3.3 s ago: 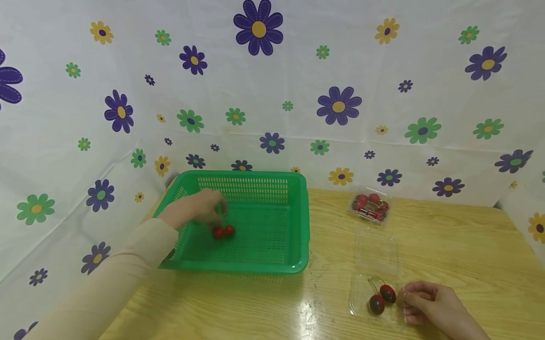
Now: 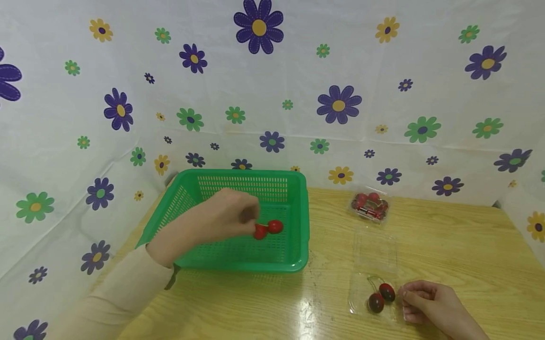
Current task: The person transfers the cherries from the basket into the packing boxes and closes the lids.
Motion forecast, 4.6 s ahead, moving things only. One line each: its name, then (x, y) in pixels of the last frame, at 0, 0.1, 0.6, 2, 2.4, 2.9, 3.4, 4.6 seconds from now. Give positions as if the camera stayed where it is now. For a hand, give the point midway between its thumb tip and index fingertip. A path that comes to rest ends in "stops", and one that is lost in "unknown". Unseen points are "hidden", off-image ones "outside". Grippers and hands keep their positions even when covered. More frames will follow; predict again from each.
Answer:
pair of red cherries: (267, 229) (272, 229) (286, 239) (333, 265) (353, 288) (376, 289) (375, 285) (375, 280)
left hand: (245, 222) (249, 224) (264, 232) (306, 257) (329, 281) (351, 285) (353, 286) (356, 293)

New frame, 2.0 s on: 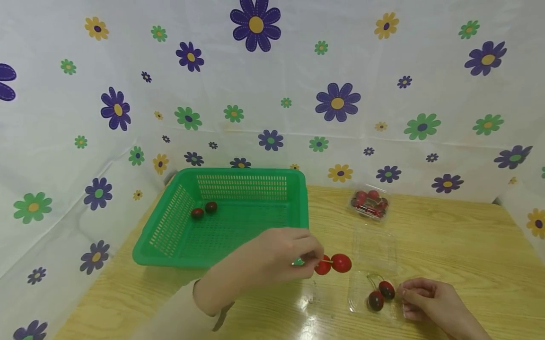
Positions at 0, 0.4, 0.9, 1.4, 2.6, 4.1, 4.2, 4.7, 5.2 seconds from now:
pair of red cherries: (332, 263) (351, 287) (375, 287) (375, 284) (374, 278) (367, 277) stops
left hand: (304, 257) (327, 280) (350, 283) (353, 284) (356, 291) (370, 301) (368, 301) (343, 274) (293, 247)

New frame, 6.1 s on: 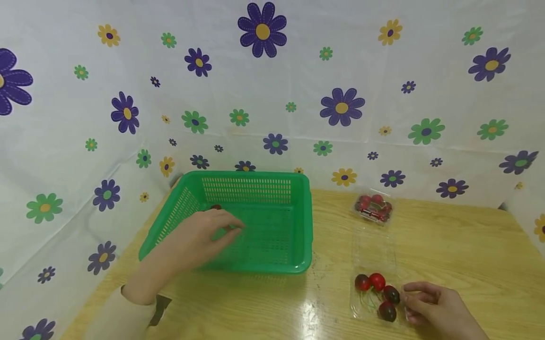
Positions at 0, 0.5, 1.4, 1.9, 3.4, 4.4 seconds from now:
pair of red cherries: (214, 208) (214, 208) (214, 208) (214, 208) (208, 217) (210, 219)
left hand: (236, 228) (225, 205) (219, 195) (211, 195) (209, 215) (211, 214)

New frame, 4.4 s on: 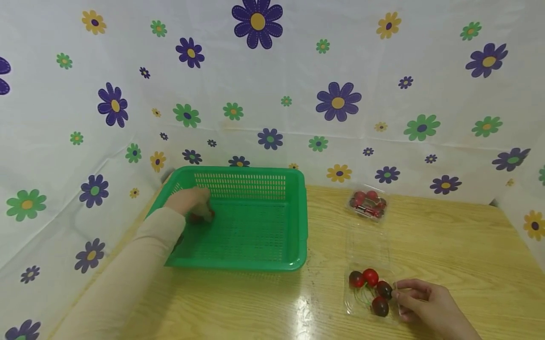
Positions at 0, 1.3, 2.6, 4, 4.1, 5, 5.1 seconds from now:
pair of red cherries: (203, 216) (209, 208) (207, 208) (220, 207) (221, 208) (232, 214) (235, 215)
left hand: (204, 211) (206, 194) (202, 193) (211, 193) (212, 193) (222, 201) (224, 202)

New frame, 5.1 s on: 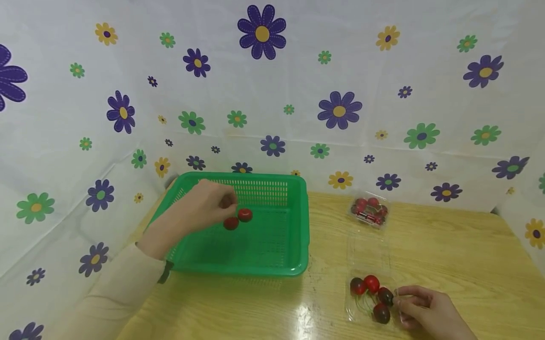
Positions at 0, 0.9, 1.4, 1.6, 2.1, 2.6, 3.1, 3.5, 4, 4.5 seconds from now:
pair of red cherries: (238, 219) (261, 228) (273, 235) (278, 241) (292, 251) (305, 260) (323, 269) (339, 280) (359, 285) (364, 292)
left hand: (228, 206) (249, 218) (261, 224) (266, 230) (279, 238) (292, 245) (308, 252) (327, 263) (347, 266) (351, 272)

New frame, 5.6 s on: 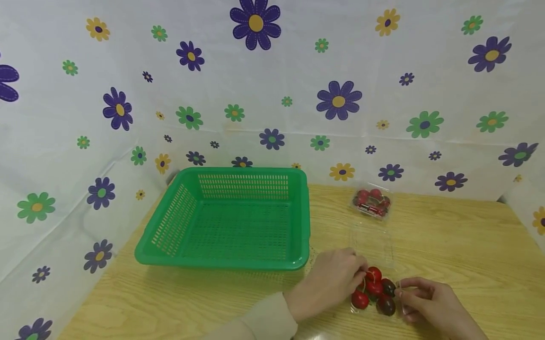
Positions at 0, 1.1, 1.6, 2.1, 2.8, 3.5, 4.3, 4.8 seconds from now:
left hand: (349, 267) (346, 267) (336, 274) (337, 284) (341, 286) stops
right hand: (382, 282) (380, 281) (381, 282) (380, 282) (383, 269) (376, 244) stops

